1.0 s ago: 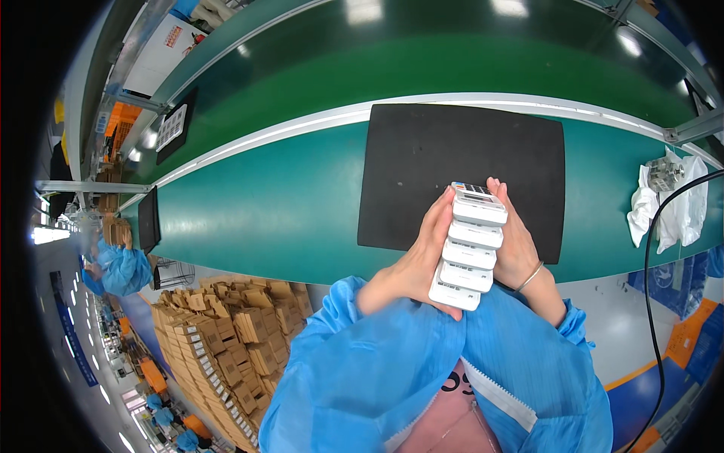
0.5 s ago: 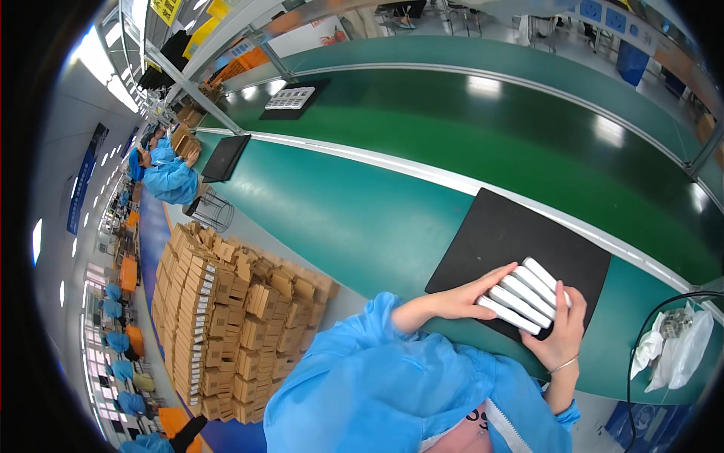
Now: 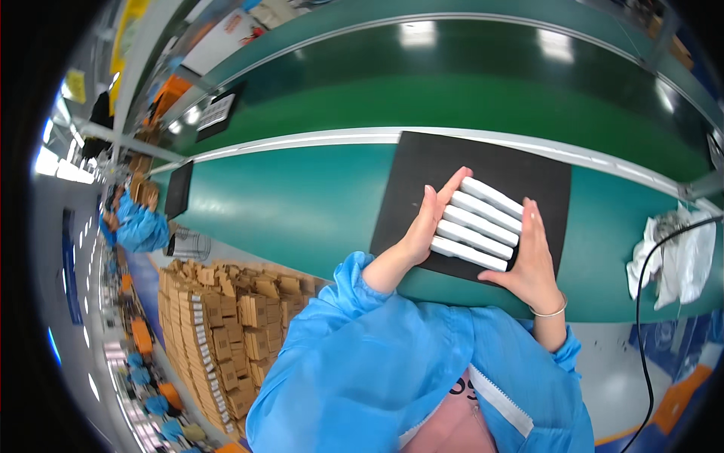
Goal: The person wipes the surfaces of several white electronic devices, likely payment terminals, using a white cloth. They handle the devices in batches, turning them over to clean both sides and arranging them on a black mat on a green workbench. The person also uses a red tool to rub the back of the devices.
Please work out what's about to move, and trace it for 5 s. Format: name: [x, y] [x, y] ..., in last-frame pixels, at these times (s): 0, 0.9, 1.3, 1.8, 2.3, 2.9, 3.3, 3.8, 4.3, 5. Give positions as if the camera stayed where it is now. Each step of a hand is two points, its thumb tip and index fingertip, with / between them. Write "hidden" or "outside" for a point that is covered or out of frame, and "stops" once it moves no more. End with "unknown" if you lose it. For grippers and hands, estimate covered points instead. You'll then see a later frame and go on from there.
batch of white payment terminals: [477, 224] [443, 228] [432, 225] [471, 229] [484, 233] [466, 226] [475, 203] [485, 191] [465, 198] [453, 209]
left hand: [425, 184]/[461, 171] [415, 263]/[438, 193] [408, 262]/[399, 197] [447, 286]/[443, 232] [450, 272]/[456, 186] [440, 270]/[449, 189] [443, 254]/[458, 182] [456, 249]/[477, 168] [406, 252]/[396, 187] [392, 207]/[363, 162]
right hand: [486, 277]/[528, 202] [457, 265]/[474, 170] [514, 234]/[536, 191] [450, 288]/[493, 215] [506, 290]/[528, 212] [511, 277]/[522, 195] [496, 260]/[493, 176] [497, 252]/[493, 168] [503, 233]/[513, 163] [528, 176]/[539, 151]

